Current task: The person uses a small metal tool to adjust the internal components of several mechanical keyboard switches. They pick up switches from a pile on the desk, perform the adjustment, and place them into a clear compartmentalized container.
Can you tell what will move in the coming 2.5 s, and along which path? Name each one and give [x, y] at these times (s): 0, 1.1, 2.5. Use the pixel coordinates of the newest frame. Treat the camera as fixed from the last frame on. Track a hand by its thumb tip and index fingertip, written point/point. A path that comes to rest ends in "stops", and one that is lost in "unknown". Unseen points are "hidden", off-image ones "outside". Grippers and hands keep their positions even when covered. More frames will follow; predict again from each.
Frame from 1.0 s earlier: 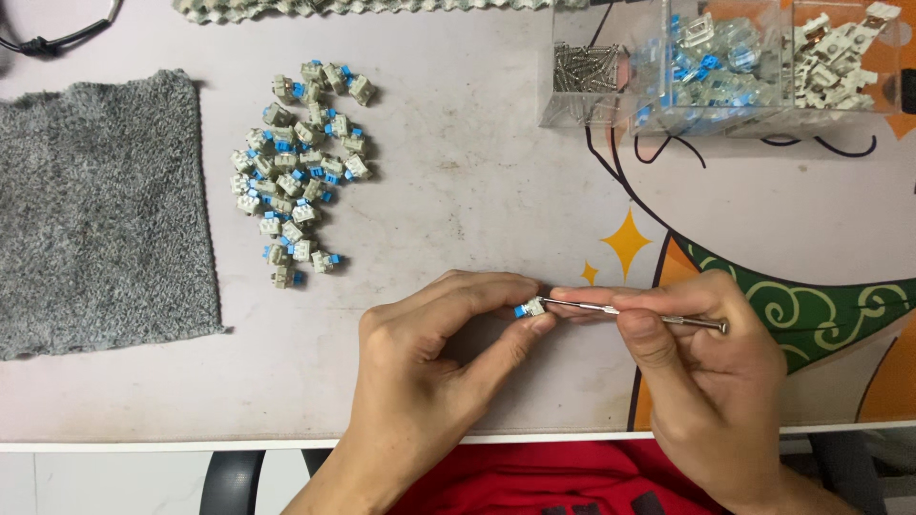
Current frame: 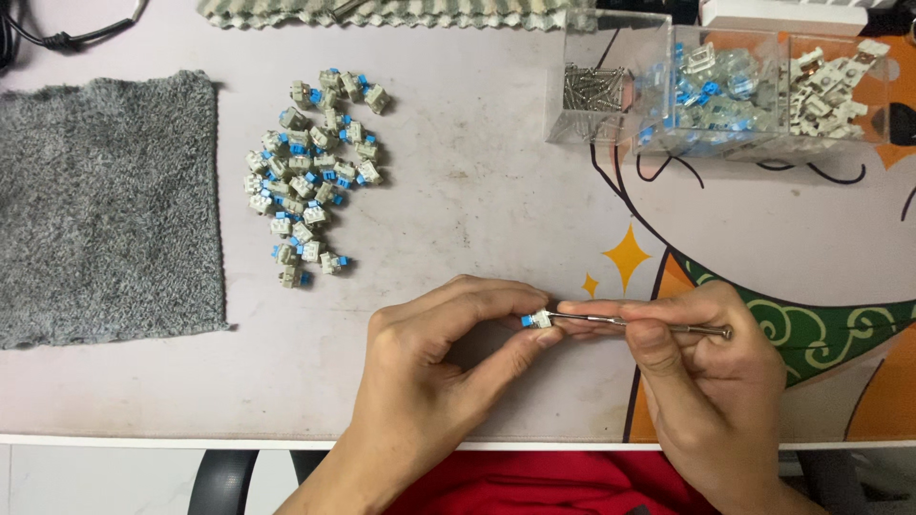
small metal screwdriver: [641, 323] [701, 286] hidden
white keyboard switch with blue stem: [537, 319] [538, 303] [559, 188]
left hand: [555, 333]/[547, 312] [550, 322]/[543, 294] [572, 216]/[562, 144]
right hand: [639, 325]/[636, 318] [689, 277]/[632, 277] [666, 193]/[647, 182]

